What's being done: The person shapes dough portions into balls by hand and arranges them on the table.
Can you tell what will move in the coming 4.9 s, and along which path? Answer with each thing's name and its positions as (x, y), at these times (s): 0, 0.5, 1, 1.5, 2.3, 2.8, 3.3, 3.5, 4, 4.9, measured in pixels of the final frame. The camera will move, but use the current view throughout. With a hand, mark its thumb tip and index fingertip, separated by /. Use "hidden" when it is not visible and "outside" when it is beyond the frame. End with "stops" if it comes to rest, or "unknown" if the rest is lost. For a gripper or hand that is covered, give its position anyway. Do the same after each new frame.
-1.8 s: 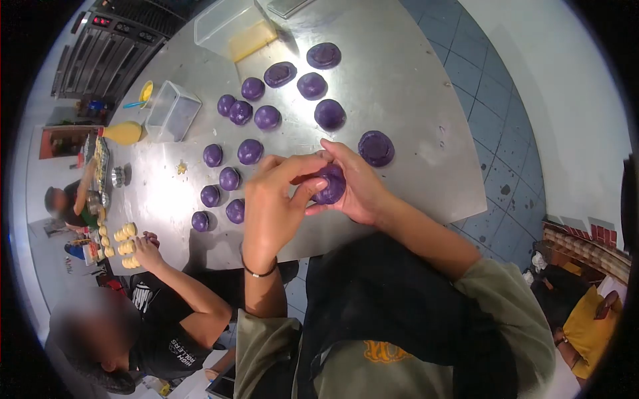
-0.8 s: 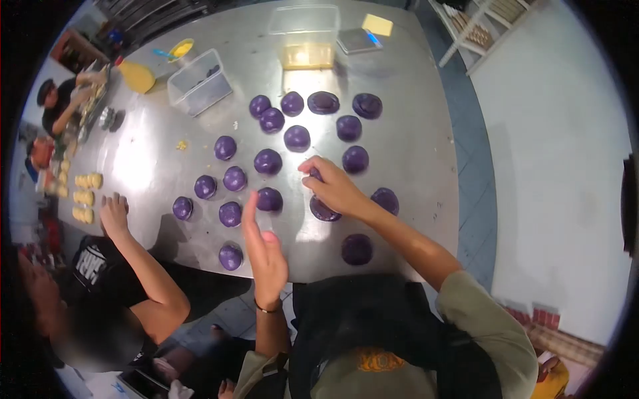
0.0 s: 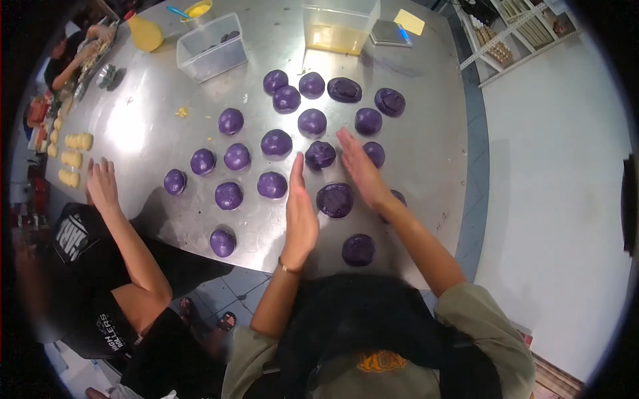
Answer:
purple dough ball: (344, 90) (344, 90) (344, 90) (348, 90) (348, 89) (346, 86) (352, 86) (350, 84) (352, 88) (418, 116)
left hand: (300, 184)/(300, 160) (284, 158)/(298, 141) (316, 196)/(306, 171) (348, 85)/(346, 70) (339, 98)/(350, 77) (342, 82)/(348, 76) (344, 80)/(358, 60) (343, 74)/(360, 51) (357, 94)/(355, 74) (426, 105)/(444, 88)

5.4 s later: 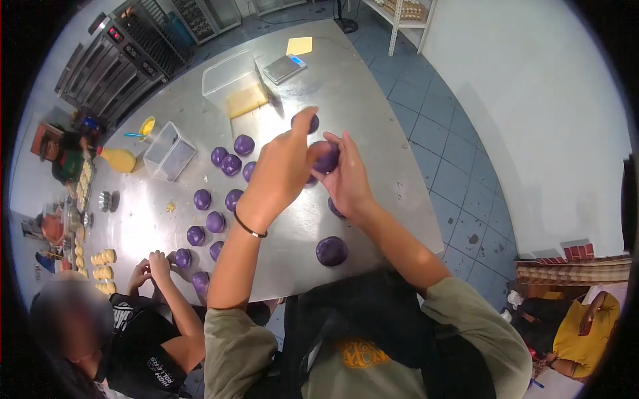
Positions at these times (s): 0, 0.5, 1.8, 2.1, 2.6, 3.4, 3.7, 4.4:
purple dough ball: (326, 157) (320, 180) (327, 189) (331, 193) (335, 202) (301, 168) (261, 135) (264, 136)
left hand: (310, 148)/(315, 114) (304, 172)/(314, 129) (315, 188)/(319, 149) (318, 188)/(321, 142) (330, 195)/(321, 145) (254, 206)/(235, 169) (252, 218)/(217, 199) (306, 121)/(302, 112)
right hand: (349, 132)/(320, 134) (339, 148)/(305, 161) (344, 161)/(310, 176) (352, 163)/(321, 177) (345, 165)/(319, 189) (290, 143)/(279, 142) (255, 141)/(238, 116) (307, 135)/(309, 109)

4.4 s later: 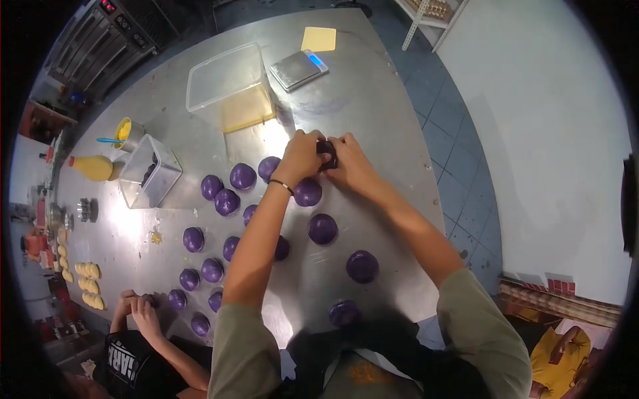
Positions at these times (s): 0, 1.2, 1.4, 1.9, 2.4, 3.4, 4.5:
purple dough ball: (326, 155) (327, 154) (333, 158) (367, 305) (299, 355) (307, 356) (314, 353)
left hand: (325, 155)/(321, 141) (326, 157)/(323, 148) (328, 156)/(328, 149) (365, 316)/(365, 284) (293, 361)/(288, 351) (307, 366)/(298, 354) (308, 365)/(307, 359)
right hand: (326, 175)/(331, 139) (331, 147)/(341, 118) (352, 141)/(364, 119) (370, 265)/(342, 268) (294, 328)/(274, 332) (305, 327)/(287, 336) (309, 319)/(294, 338)

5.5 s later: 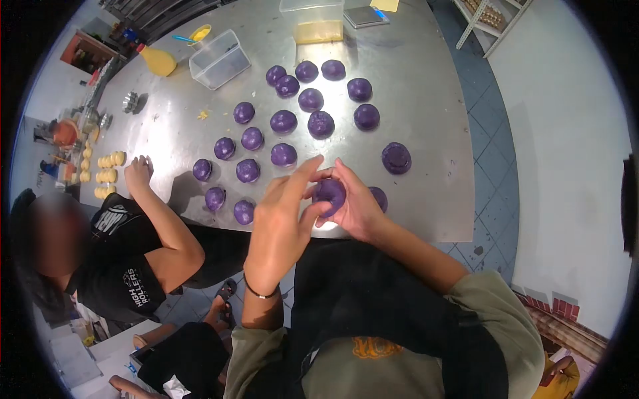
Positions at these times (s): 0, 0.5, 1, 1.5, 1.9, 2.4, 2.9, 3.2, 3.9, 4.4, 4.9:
purple dough ball: (329, 196) (345, 194) (322, 163) (316, 161) stops
purple dough ball: (396, 158) (396, 158) (396, 158) (396, 158) (399, 158) (400, 151) (422, 146) (409, 158) (366, 195) (354, 216) (360, 207)
left hand: (323, 200)/(317, 160) (329, 218)/(295, 147) (268, 207)/(264, 155) (308, 194)/(295, 174) (396, 153)/(396, 138) (396, 161)/(398, 144) (407, 159)/(412, 142) (404, 157)/(402, 155) (366, 203)/(363, 175) (331, 219)/(328, 184) (330, 210)/(310, 172)
right hand: (341, 160)/(312, 178) (350, 152)/(328, 181) (318, 160)/(314, 164) (345, 176)/(345, 142) (398, 177)/(401, 139) (403, 161)/(406, 153) (408, 151)/(418, 138) (423, 143)/(432, 134) (379, 163)/(348, 169) (358, 184)/(334, 211) (368, 178)/(343, 189)

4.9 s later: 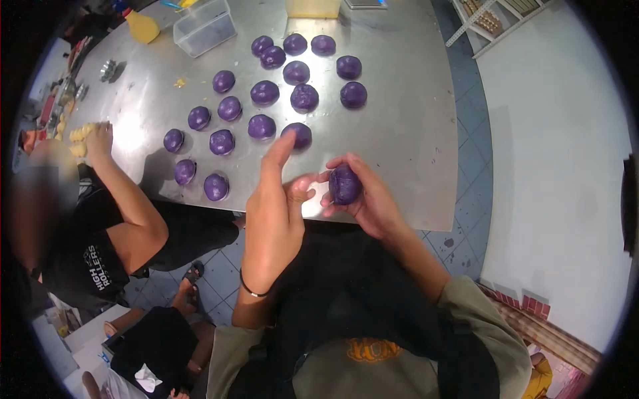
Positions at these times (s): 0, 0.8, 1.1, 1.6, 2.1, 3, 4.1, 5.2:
purple dough ball: (344, 186) (335, 199) (320, 189) (255, 165) stops
purple dough ball: (355, 180) (355, 180) (355, 180) (355, 180) (355, 181) (354, 180) (337, 184) (333, 178)
left hand: (314, 185)/(296, 141) (324, 190)/(306, 149) (292, 223)/(280, 164) (237, 221)/(216, 192) (349, 178)/(350, 164) (343, 190)/(354, 155) (333, 194)/(332, 164) (329, 187)/(330, 161)
right hand: (356, 154)/(327, 165) (329, 164)/(306, 186) (313, 155)/(294, 177) (267, 188)/(253, 163) (357, 197)/(357, 162) (352, 182)/(359, 146) (348, 155)/(320, 158) (345, 148)/(319, 163)

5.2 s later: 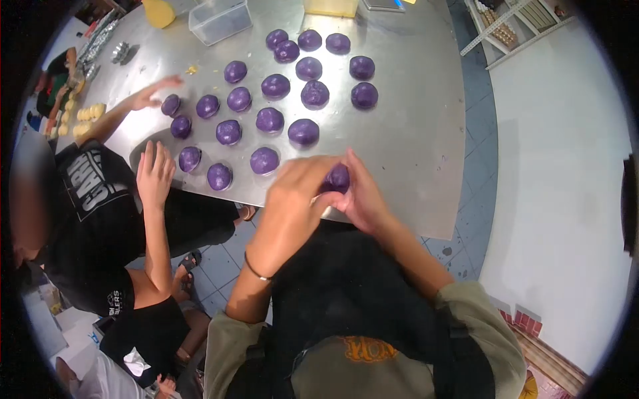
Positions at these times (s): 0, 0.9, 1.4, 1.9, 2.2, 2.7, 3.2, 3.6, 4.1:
purple dough ball: (336, 179) (302, 197) (303, 197) (309, 187) (321, 181) (207, 94) (202, 90) stops
left hand: (333, 187)/(336, 161) (284, 194)/(258, 149) (293, 201)/(267, 162) (256, 204)/(243, 155) (296, 226)/(283, 159) (263, 227)/(239, 205) (243, 254)/(227, 239) (303, 225)/(288, 166) (438, 140)/(438, 116)
right hand: (352, 149)/(324, 161) (290, 164)/(280, 209) (291, 163)/(285, 212) (303, 151)/(289, 190) (320, 145)/(297, 169) (199, 110)/(193, 94) (178, 92)/(177, 79) (319, 140)/(301, 116) (504, 175)/(507, 160)

